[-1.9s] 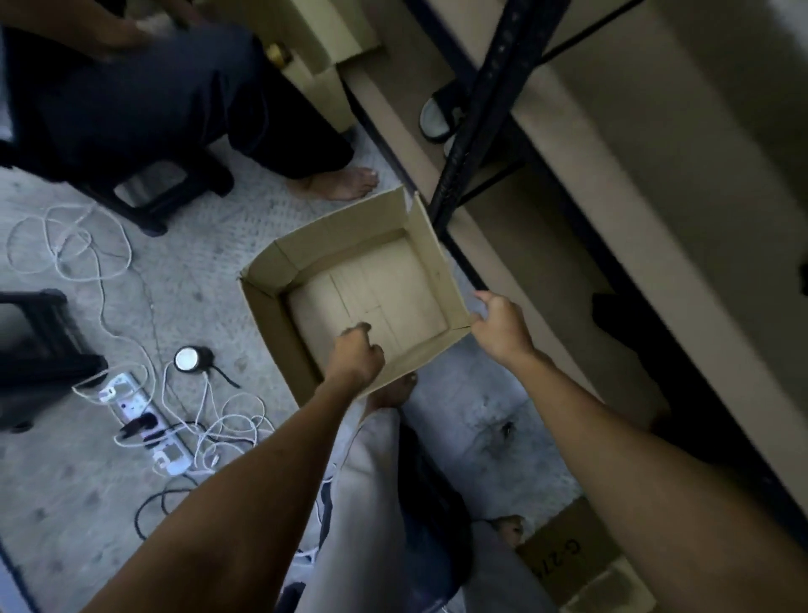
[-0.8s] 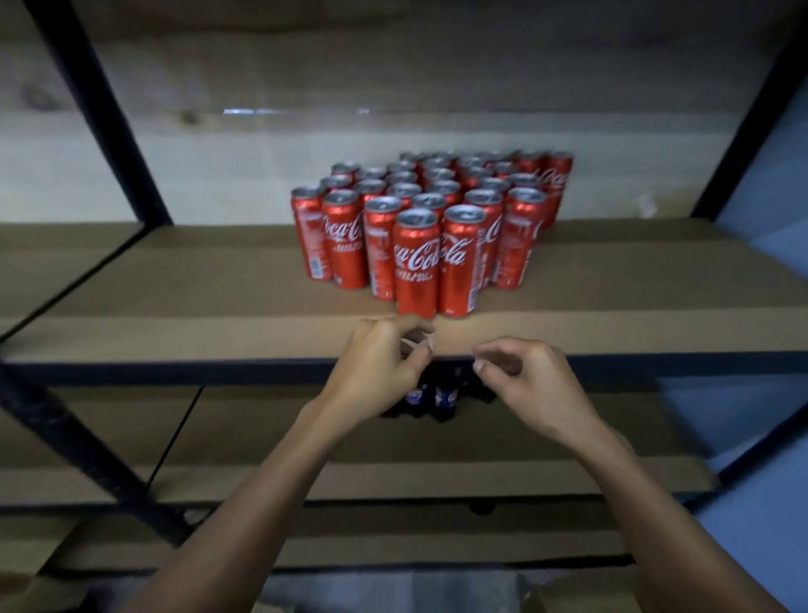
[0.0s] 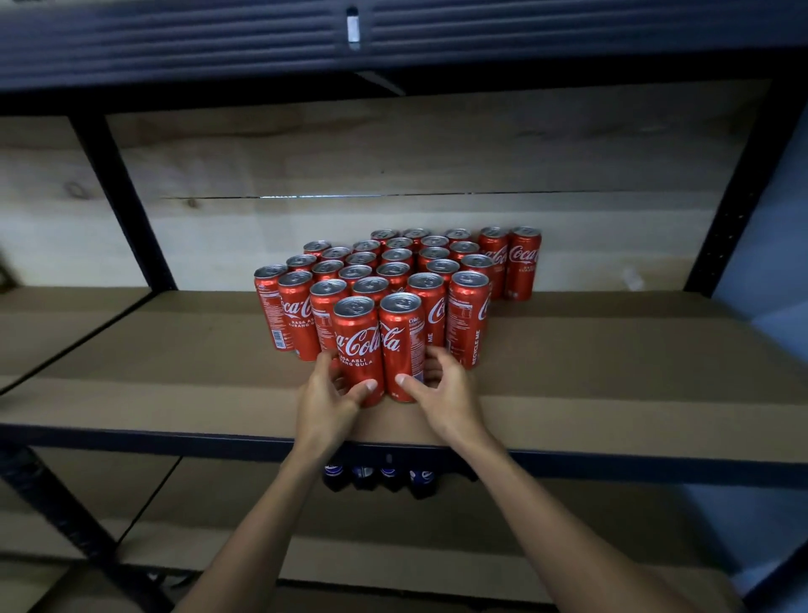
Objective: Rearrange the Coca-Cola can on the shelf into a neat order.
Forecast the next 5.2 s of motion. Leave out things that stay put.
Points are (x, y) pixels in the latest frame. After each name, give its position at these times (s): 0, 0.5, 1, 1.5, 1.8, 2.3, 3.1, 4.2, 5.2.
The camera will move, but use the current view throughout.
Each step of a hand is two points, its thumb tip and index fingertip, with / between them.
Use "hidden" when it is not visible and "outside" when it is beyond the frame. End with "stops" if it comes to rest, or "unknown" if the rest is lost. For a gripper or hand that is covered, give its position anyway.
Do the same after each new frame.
red Coca-Cola can: (359, 350) (475, 353) (554, 336) (555, 335) (584, 329) (652, 284) (659, 257) stops
red Coca-Cola can: (403, 345) (529, 354) (608, 341) (606, 343) (636, 337) (699, 287) (697, 259) stops
left hand: (377, 382)/(349, 349) (492, 390)/(461, 348) (571, 377)/(543, 343) (557, 383)/(544, 345) (592, 376)/(574, 337) (663, 319)/(635, 306) (669, 291)/(638, 271) (659, 296)/(633, 279) (665, 297)/(636, 279)
right hand: (397, 375)/(417, 345) (516, 387)/(528, 357) (590, 376)/(609, 347) (583, 377)/(605, 352) (618, 374)/(632, 347) (682, 321)/(693, 298) (701, 285)/(696, 280) (672, 291)/(693, 273) (671, 290)/(693, 272)

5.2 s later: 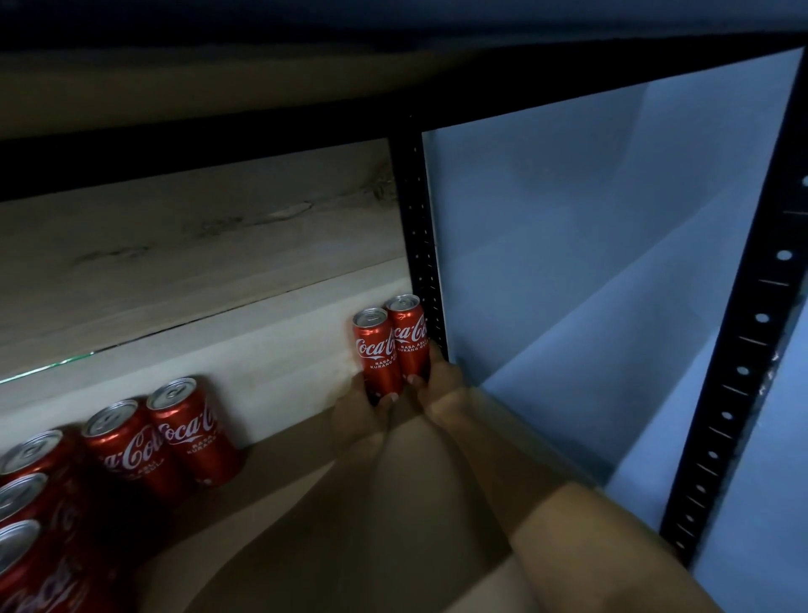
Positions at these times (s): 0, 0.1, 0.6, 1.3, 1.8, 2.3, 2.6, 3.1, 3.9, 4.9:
red Coca-Cola can: outside outside outside outside outside outside outside outside outside (318, 475)
red Coca-Cola can: outside outside outside outside outside outside outside outside outside (374, 449)
left hand: (401, 391)/(370, 374) (400, 392)/(370, 375) (349, 470)/(345, 466) outside outside outside outside outside outside (356, 519)/(320, 482)
right hand: (406, 378)/(420, 344) (407, 377)/(423, 349) (404, 450)/(409, 448) outside outside outside outside outside outside (379, 505)/(396, 444)

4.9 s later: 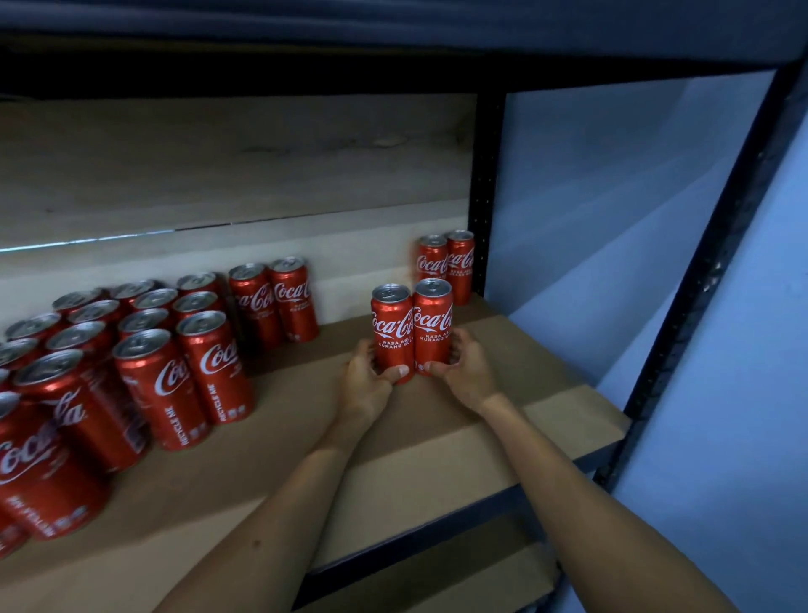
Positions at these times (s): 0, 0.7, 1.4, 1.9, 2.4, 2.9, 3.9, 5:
red Coca-Cola can: (393, 331) (391, 305) (386, 306) (385, 305) (384, 309) stops
red Coca-Cola can: (432, 325) (426, 300) (419, 299) stops
red Coca-Cola can: (162, 389) (162, 389) (162, 389) (162, 389) (162, 389) (162, 389) (162, 389) (189, 400)
red Coca-Cola can: (216, 367) (216, 367) (216, 367) (216, 367) (216, 367) (216, 367) (216, 367) (234, 380)
left hand: (408, 373)/(384, 347) (404, 338)/(382, 323) (399, 338)/(376, 323) (401, 338)/(375, 328) (401, 343)/(377, 332) (403, 347)/(377, 329) (181, 465)/(187, 443) (200, 441)/(199, 399)
right hand: (424, 369)/(441, 335) (415, 339)/(432, 306) (408, 336)/(426, 303) (410, 336)/(426, 303) (415, 342)/(430, 311) (414, 345)/(430, 315) (253, 428)/(272, 396) (248, 425)/(271, 381)

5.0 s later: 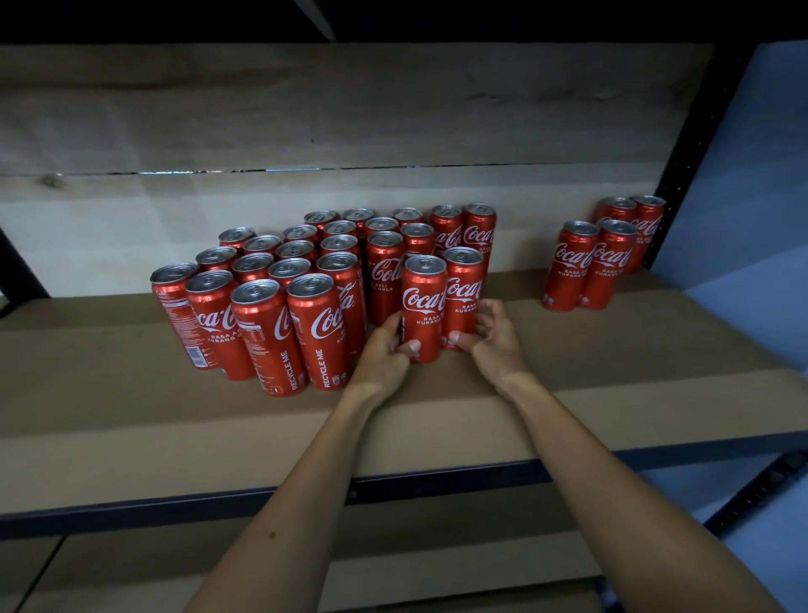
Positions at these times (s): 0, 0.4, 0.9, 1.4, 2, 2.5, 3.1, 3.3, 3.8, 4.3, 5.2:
red Coca-Cola can: (423, 307) (420, 307) (419, 304) (427, 306) (596, 308) (665, 295) (671, 281) stops
red Coca-Cola can: (461, 297) (463, 303) (462, 302) (470, 302) (650, 307) (721, 290) (724, 280) stops
left hand: (419, 344)/(414, 311) (422, 341)/(405, 316) (432, 345)/(401, 311) (439, 350)/(410, 318) (610, 352)/(577, 317) (682, 336)/(645, 311) (689, 319)/(655, 298) (688, 320)/(652, 296) (688, 319)/(656, 296) (668, 329)/(650, 301) (437, 384)/(436, 378)
right hand: (452, 340)/(470, 308) (454, 345)/(473, 311) (451, 344)/(474, 310) (457, 344)/(480, 310) (627, 349)/(652, 318) (698, 328)/(721, 300) (705, 317)/(728, 290) (703, 317)/(726, 290) (703, 316)/(728, 289) (714, 324)/(742, 306) (484, 383)/(485, 368)

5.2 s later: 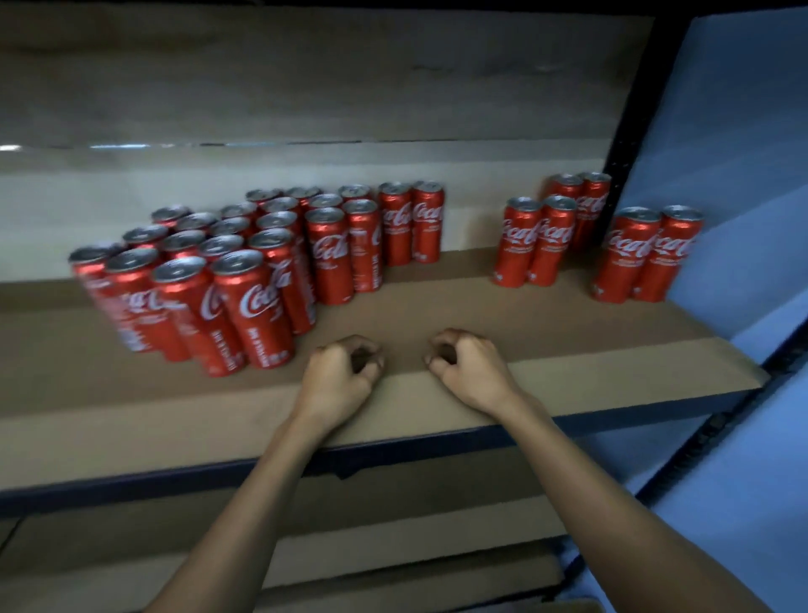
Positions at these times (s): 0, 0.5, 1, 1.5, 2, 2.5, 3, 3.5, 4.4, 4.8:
red Coca-Cola can: (199, 316) (199, 316) (218, 317) (310, 315) (462, 310) (517, 308) (523, 306) (527, 309) (530, 315) (531, 317)
red Coca-Cola can: (255, 308) (255, 308) (269, 311) (366, 312) (533, 311) (591, 305) (586, 304) (584, 308) (587, 317) (589, 317)
left hand: (380, 359)/(380, 353) (219, 366)/(180, 351) (243, 356)/(214, 333) (339, 358)/(300, 330) (470, 356)/(448, 320) (528, 348)/(501, 308) (519, 341)/(504, 308) (519, 348)/(509, 311) (537, 362)/(516, 317) (541, 363)/(516, 318)
right hand: (427, 357)/(431, 343) (270, 359)/(293, 330) (259, 360)/(292, 323) (345, 358)/(364, 314) (502, 350)/(521, 311) (556, 337)/(580, 303) (560, 342)/(581, 300) (563, 347)/(581, 303) (573, 360)/(582, 314) (574, 359)/(584, 313)

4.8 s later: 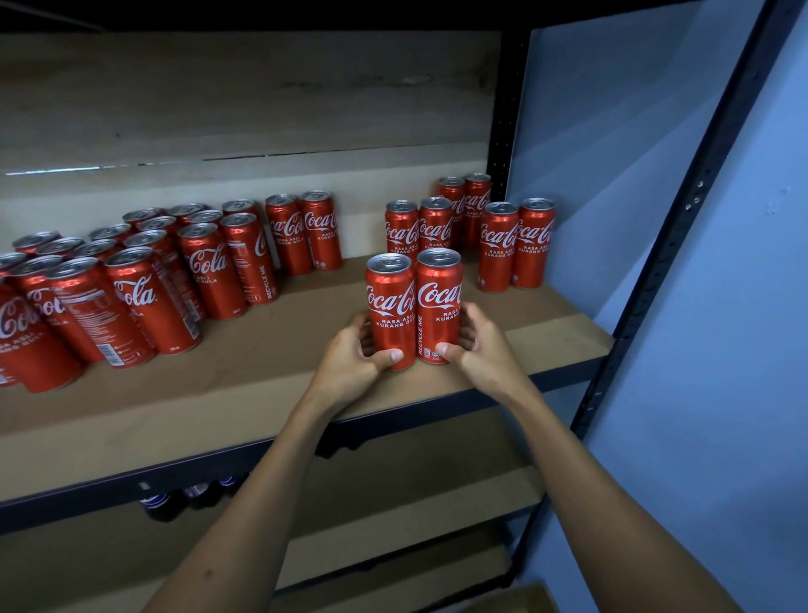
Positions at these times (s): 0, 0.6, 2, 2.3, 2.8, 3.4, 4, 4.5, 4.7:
red Coca-Cola can: (101, 312) (101, 312) (101, 312) (101, 312) (110, 309) (122, 312) (127, 318) (124, 320) (121, 320)
red Coca-Cola can: (153, 301) (153, 301) (153, 301) (153, 301) (150, 299) (165, 301) (176, 307) stops
left hand: (406, 352)/(386, 313) (402, 354)/(387, 313) (234, 368)/(235, 356) (109, 380)/(93, 359) (122, 348)/(95, 331) (140, 343)/(118, 331) (145, 359)/(124, 321) (141, 361)/(118, 322) (148, 358)/(119, 326)
right hand: (435, 345)/(445, 303) (434, 343)/(443, 300) (294, 390)/(296, 374) (196, 382)/(210, 368) (151, 344)/(191, 307) (161, 339)/(187, 302) (181, 344)/(197, 307) (178, 349)/(199, 305) (168, 350)/(198, 303)

